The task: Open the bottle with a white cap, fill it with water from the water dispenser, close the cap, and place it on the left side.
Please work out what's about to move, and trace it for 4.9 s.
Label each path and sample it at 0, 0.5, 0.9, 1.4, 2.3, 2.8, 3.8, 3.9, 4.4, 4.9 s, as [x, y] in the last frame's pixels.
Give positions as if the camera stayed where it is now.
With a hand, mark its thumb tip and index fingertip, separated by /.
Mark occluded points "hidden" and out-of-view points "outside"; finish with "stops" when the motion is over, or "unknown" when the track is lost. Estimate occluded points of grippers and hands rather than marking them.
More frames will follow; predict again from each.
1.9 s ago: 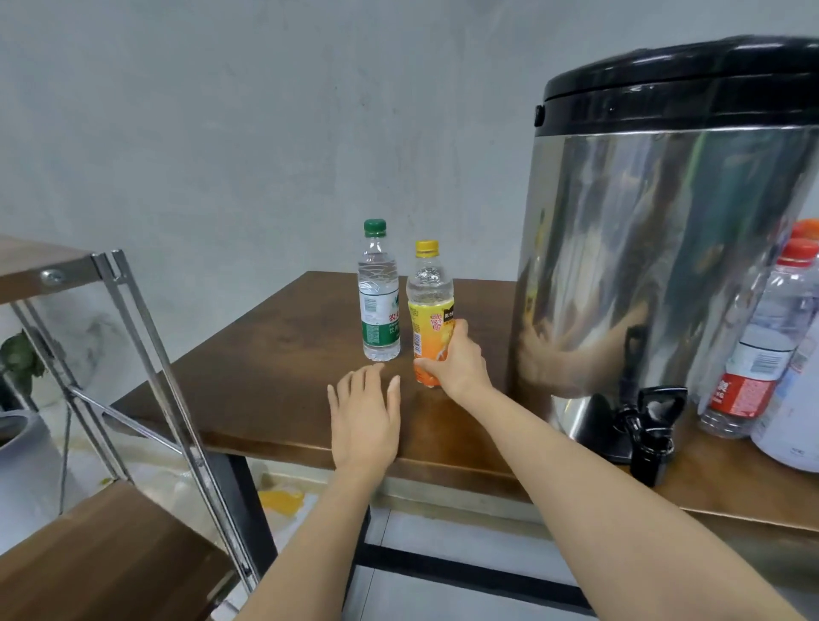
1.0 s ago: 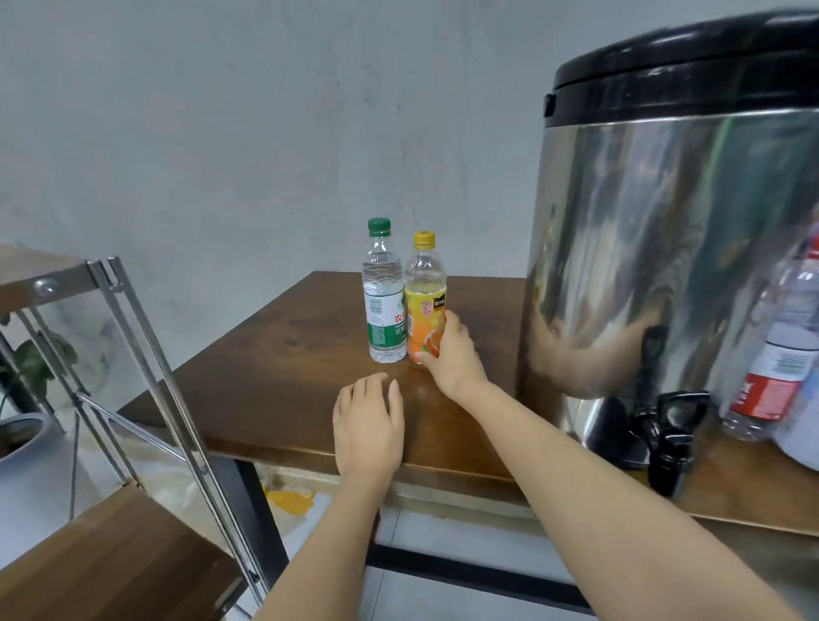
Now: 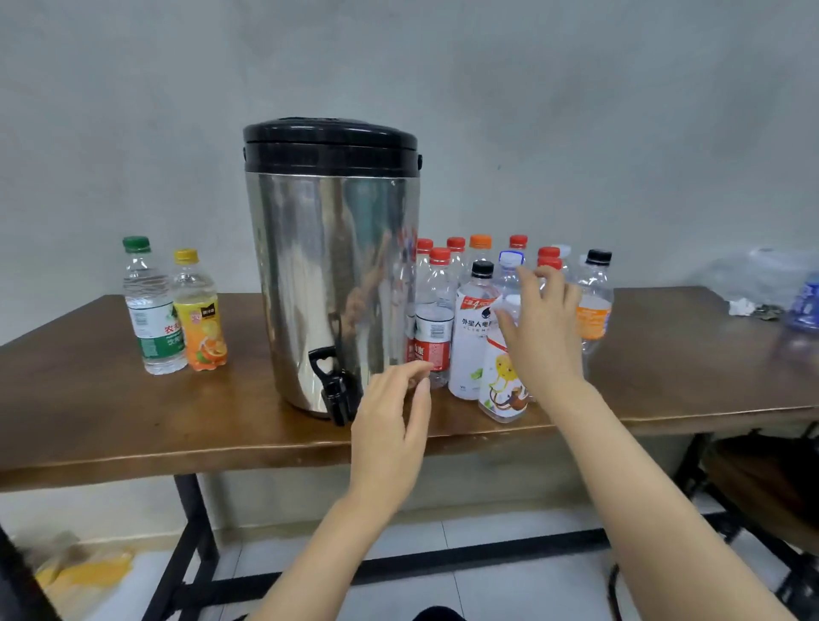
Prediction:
short bottle with cartoon label: [503, 369] [496, 372] [438, 409] [406, 453] [363, 504] [343, 487] stops
white bottle cap: [511, 302] [501, 310] [456, 354] [429, 394] [431, 394] [428, 406] hidden hidden hidden hidden
black dispenser tap lever: [325, 361] [325, 361] [325, 361] [325, 361] [325, 361] [325, 361] [339, 377] [340, 380] [340, 389] [344, 381]
left hand: [422, 381]/[432, 367] [498, 397]/[462, 353] [473, 424]/[434, 377] [437, 459]/[411, 413] [388, 489]/[355, 456] [370, 477]/[329, 432] [366, 467]/[330, 427] stops
right hand: [501, 311]/[520, 274] [483, 323]/[497, 301] [422, 345]/[471, 346] [414, 380]/[425, 376] [419, 402]/[419, 377] [416, 408]/[422, 379] [350, 362]/[351, 365] [354, 367]/[355, 370] [327, 403]/[360, 396] [355, 386]/[363, 387]

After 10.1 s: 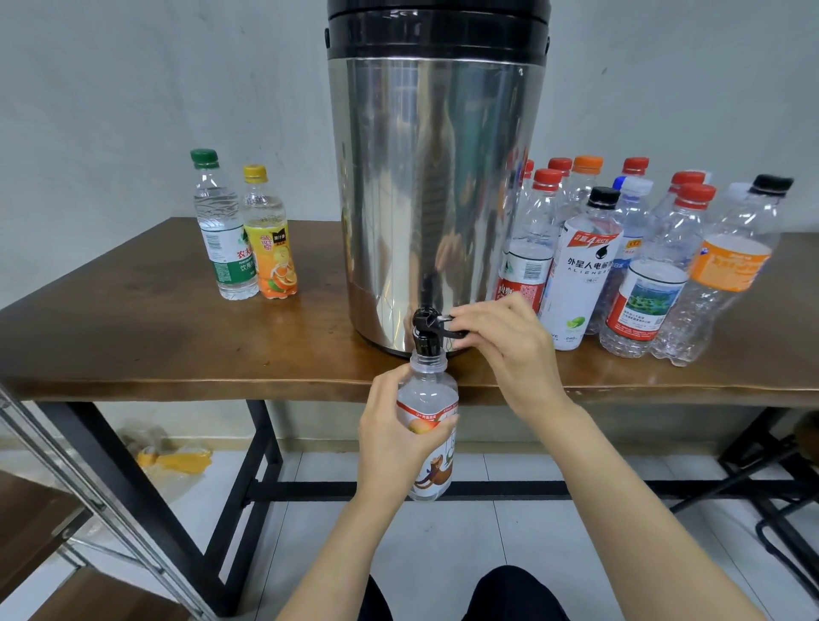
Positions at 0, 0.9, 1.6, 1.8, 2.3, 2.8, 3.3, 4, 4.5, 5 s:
short bottle with cartoon label: [429, 426] [422, 435] [349, 428] [319, 422] [264, 434] [254, 438] [248, 437] [198, 388] [148, 278] [178, 253]
white bottle cap: hidden [516, 358] [451, 266] [323, 313] [246, 343] [240, 353] [231, 351] [171, 301] [123, 204] [157, 196]
black dispenser tap lever: [447, 328] [421, 299] stops
left hand: [455, 418]/[422, 369] [447, 431]/[414, 377] [376, 423]/[331, 365] [348, 419]/[299, 356] [289, 423]/[233, 364] [281, 425]/[224, 364] [275, 423]/[223, 363] [224, 370]/[156, 315] [168, 261]/[108, 217] [193, 237]/[145, 209]
right hand: [462, 324]/[453, 319] [505, 334]/[513, 316] [450, 273]/[436, 238] [326, 325]/[292, 298] [245, 350]/[214, 333] [224, 344]/[209, 308] [208, 361]/[216, 319] [235, 290]/[249, 269] [245, 323]/[263, 305] [244, 322]/[265, 307]

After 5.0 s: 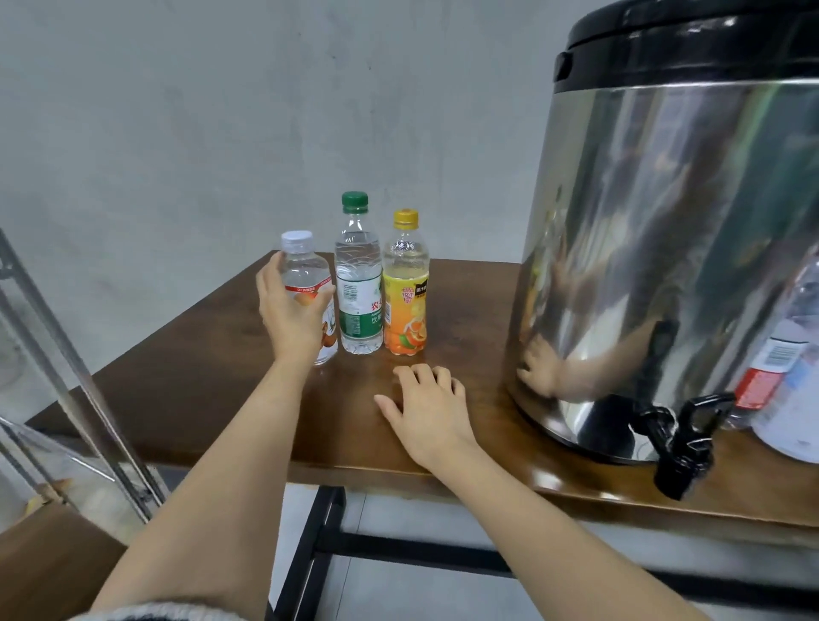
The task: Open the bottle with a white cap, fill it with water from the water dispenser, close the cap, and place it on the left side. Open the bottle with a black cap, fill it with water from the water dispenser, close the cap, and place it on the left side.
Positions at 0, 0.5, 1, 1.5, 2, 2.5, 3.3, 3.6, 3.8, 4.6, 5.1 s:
tall white-label bottle: [793, 412] [793, 412] [793, 412] [793, 412] [793, 412] outside [671, 587] outside [646, 619] outside [603, 589]
black bottle cap: outside outside outside outside outside outside outside outside outside [751, 457] [730, 472]
left hand: [328, 286]/[283, 254] [343, 326]/[289, 295] [479, 417]/[481, 391] outside [782, 479]/[782, 455] [810, 473]/[809, 436] outside/[768, 546] outside/[756, 567] outside/[761, 565] outside/[641, 576] [716, 591]/[640, 517]
right hand: [382, 389]/[397, 368] [387, 386]/[399, 369] [536, 472]/[518, 434] outside outside outside [808, 525]/outside outside/[765, 509] [812, 586]/[784, 542] [740, 470]/[728, 435] [716, 479]/[711, 436]

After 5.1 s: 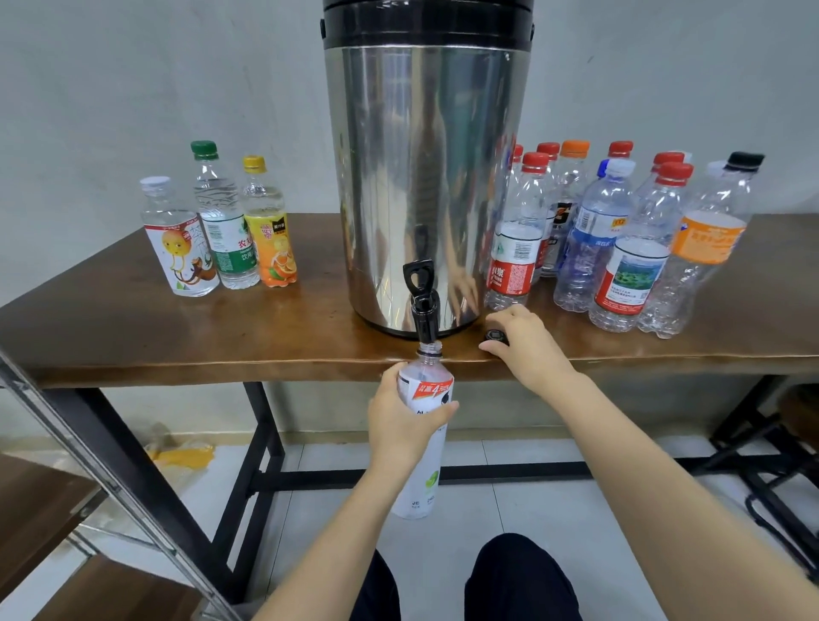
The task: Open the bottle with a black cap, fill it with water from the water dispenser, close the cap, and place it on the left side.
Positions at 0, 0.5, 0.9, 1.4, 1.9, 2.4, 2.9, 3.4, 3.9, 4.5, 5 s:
black dispenser tap lever: [418, 277] [418, 276] [432, 298] [438, 302] stops
left hand: [456, 400]/[416, 364] [452, 401]/[409, 355] [456, 402]/[411, 355] [454, 401]/[414, 357] [455, 403]/[410, 353] stops
right hand: [483, 341]/[488, 316] [427, 281]/[417, 243] [448, 299]/[437, 297] [438, 307]/[447, 313] [446, 302]/[445, 309] stops

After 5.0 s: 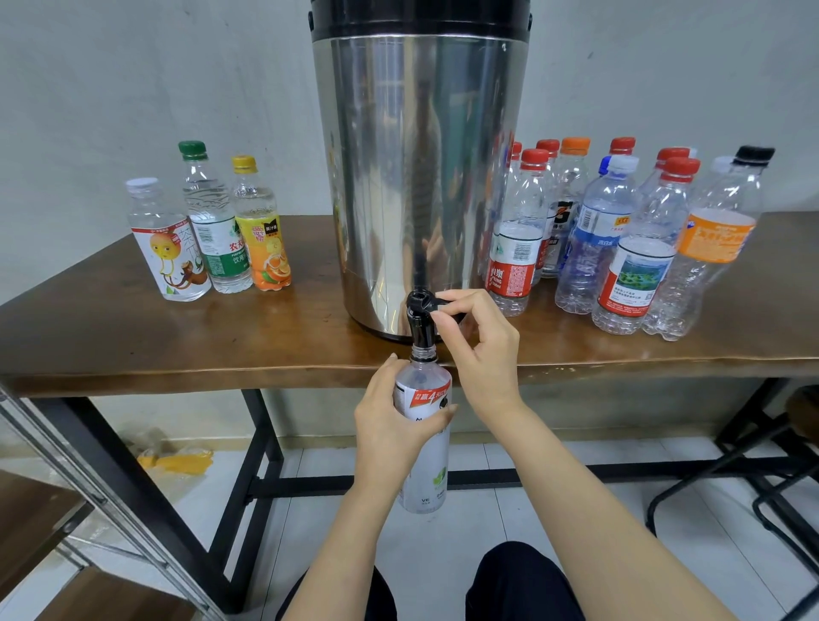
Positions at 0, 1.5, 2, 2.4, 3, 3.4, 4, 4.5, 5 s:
left hand: [455, 411]/[405, 357] [454, 409]/[404, 357] [456, 408]/[404, 355] [455, 408]/[404, 355] [460, 409]/[413, 364] [462, 406]/[420, 365] [463, 403]/[420, 363] [462, 405]/[412, 362] [462, 406]/[409, 364]

